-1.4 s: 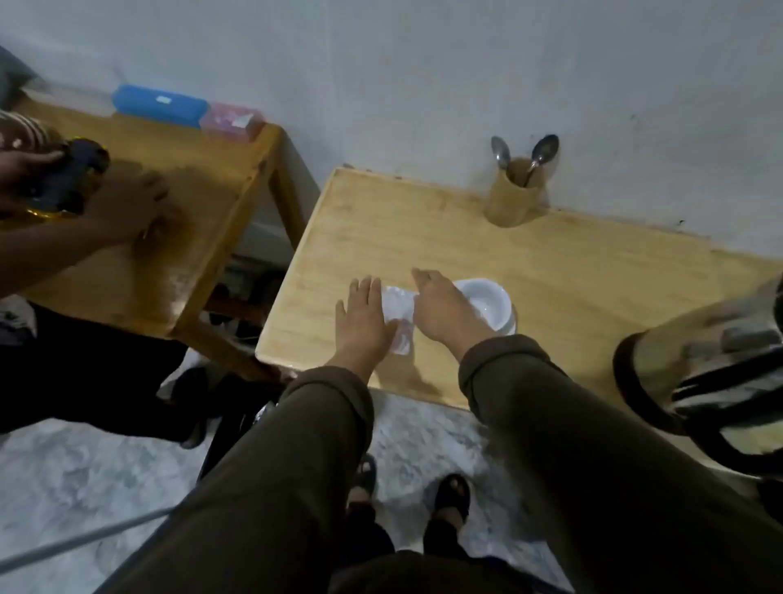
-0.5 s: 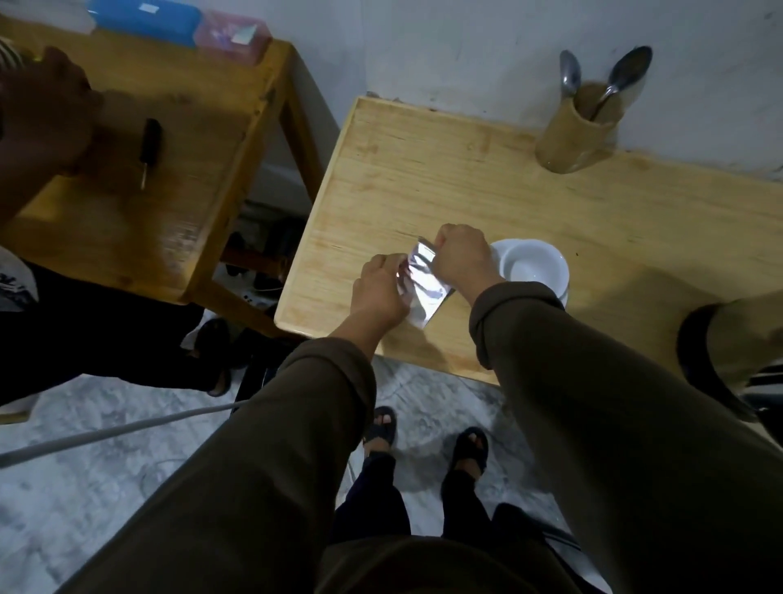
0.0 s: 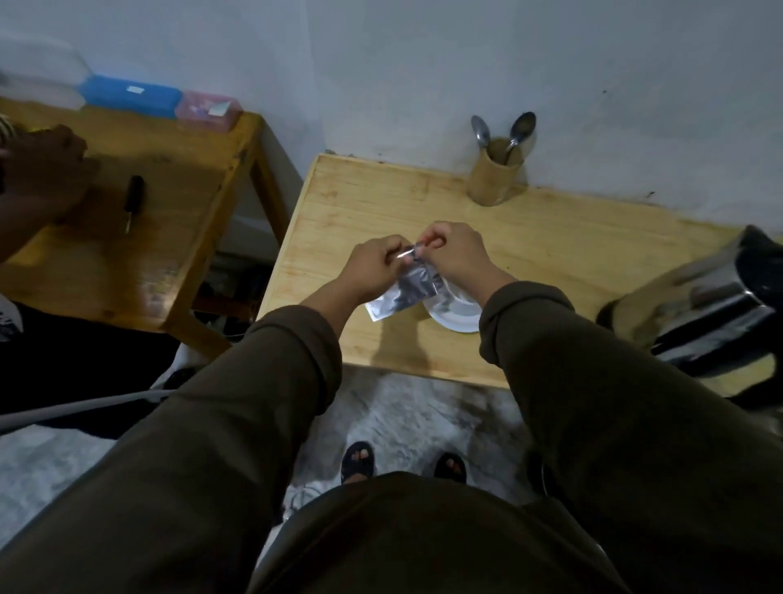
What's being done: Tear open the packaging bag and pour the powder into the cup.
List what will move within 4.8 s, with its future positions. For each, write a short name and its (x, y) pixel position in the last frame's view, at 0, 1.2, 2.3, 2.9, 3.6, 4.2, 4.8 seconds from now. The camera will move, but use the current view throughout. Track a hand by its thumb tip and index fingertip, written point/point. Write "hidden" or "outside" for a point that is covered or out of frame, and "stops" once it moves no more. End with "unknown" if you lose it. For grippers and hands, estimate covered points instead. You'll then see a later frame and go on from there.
silver foil sachet: (403, 290) (437, 293) (420, 286) (438, 295) (469, 278) (476, 259) (475, 259)
left hand: (409, 258)/(405, 262) (441, 246)/(452, 253) (407, 240)/(423, 245) (434, 261)/(437, 268) (461, 250)/(448, 264) (440, 207)/(458, 250) (458, 209)/(470, 249)
right hand: (420, 252)/(414, 249) (457, 246)/(453, 248) (446, 268)/(445, 268) (485, 261)/(487, 261) (494, 278)/(482, 270) (492, 270)/(509, 283) (485, 272)/(497, 280)

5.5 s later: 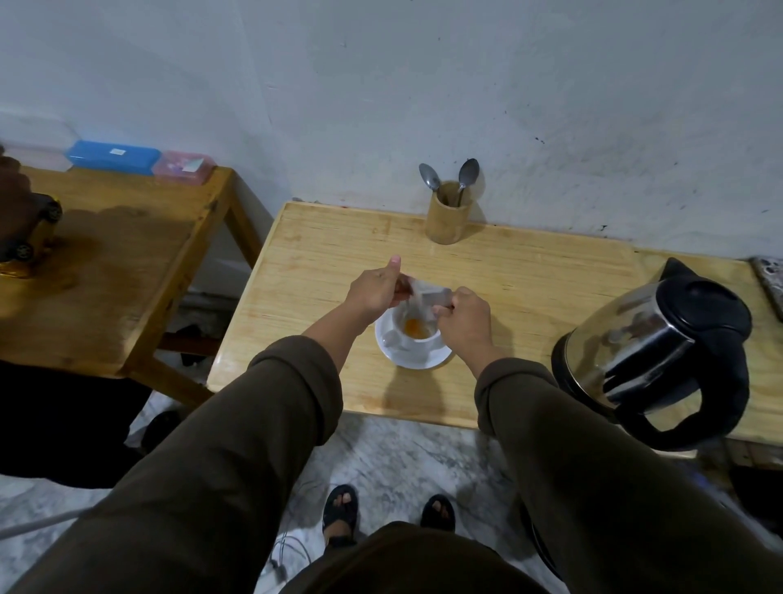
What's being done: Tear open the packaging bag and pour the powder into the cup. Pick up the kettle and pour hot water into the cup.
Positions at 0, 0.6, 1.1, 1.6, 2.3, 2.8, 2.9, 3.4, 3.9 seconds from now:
silver foil sachet: (427, 299) (423, 313) (383, 289) (343, 325) stops
steel and black electric kettle: (658, 352) (658, 352) (658, 352) (658, 352) (658, 352) (658, 352) (658, 352) (658, 352) (630, 332)
left hand: (399, 252)/(414, 291) (405, 315)/(394, 314) (367, 305)/(356, 304) (322, 340)/(322, 334) (329, 341)/(329, 342) (326, 336)/(331, 324) (338, 337)/(340, 321) (415, 372)/(408, 356) (438, 372)/(419, 362)
right hand: (440, 308)/(447, 316) (445, 315)/(435, 306) (389, 308)/(400, 291) (340, 343)/(343, 359) (343, 352)/(350, 361) (359, 328)/(351, 318) (373, 320)/(364, 309) (525, 327)/(512, 310) (693, 378)/(740, 356)

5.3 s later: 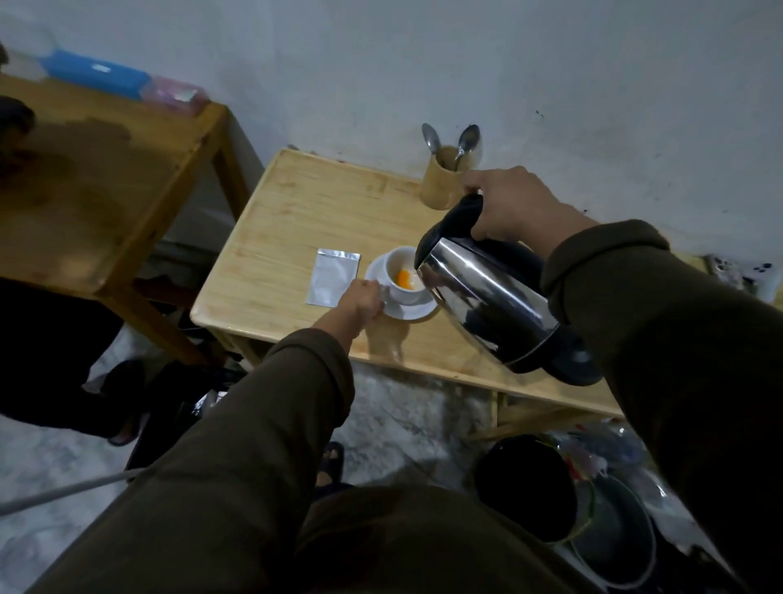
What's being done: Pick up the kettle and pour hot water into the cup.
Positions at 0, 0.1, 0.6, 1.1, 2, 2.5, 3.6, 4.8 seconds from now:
steel and black electric kettle: (492, 291) (493, 289) (487, 273) (489, 258) (480, 239) (490, 284) (639, 317) (608, 288)
left hand: (377, 285)/(377, 293) (382, 294)/(374, 294) (377, 287)/(382, 291) (379, 292)/(385, 299) (380, 286)/(381, 293) (380, 292)/(380, 294) (409, 307)/(371, 285) (391, 288)/(375, 284)
right hand: (477, 230)/(466, 202) (472, 225)/(457, 198) (460, 199)/(443, 187) (456, 190)/(436, 180) (445, 176)/(425, 168) (483, 226)/(478, 198) (657, 317)/(689, 321) (537, 271)/(550, 252)

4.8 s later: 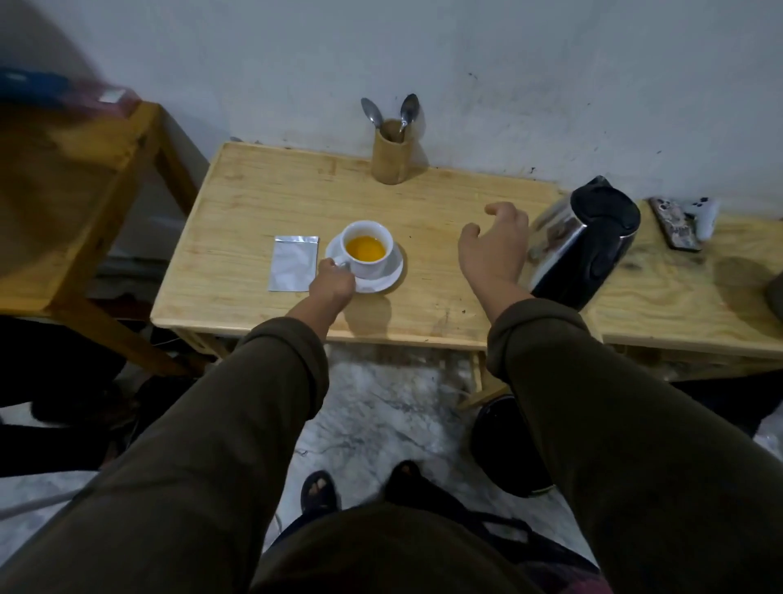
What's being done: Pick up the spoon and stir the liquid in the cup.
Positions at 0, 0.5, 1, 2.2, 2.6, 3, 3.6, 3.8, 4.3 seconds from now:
metal spoon: (379, 126) (379, 126) (379, 126) (385, 100) (386, 228) (376, 251) (372, 219) (368, 222) (375, 221)
left hand: (350, 261)/(335, 261) (332, 257)/(335, 274) (338, 256)/(338, 267) (341, 253)/(342, 269) stops
right hand: (482, 221)/(493, 202) (417, 166)/(413, 172) (385, 134)/(389, 130) (390, 101)/(386, 104) (391, 220)/(392, 226) (387, 235)/(388, 230) (383, 194)/(376, 201) (383, 204)/(374, 210) (387, 207)/(378, 209)

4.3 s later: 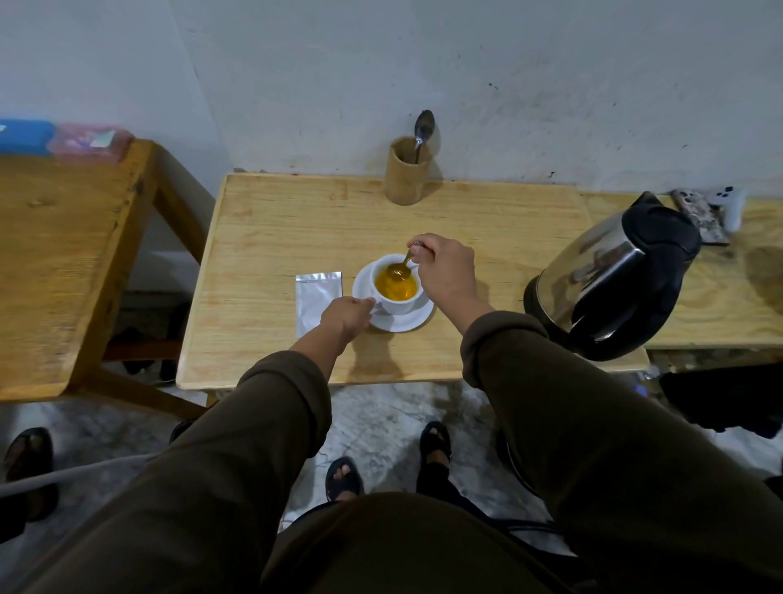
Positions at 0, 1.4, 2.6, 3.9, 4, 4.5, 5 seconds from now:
metal spoon: (406, 260) (406, 260) (398, 266) (405, 260) (399, 261) (419, 275) (435, 313)
right hand: (421, 247)/(410, 248) (421, 241)/(409, 246) (416, 245)/(406, 251) (419, 246)/(407, 250) (414, 249)/(404, 252) (434, 253)/(425, 260) (458, 336)/(456, 327)

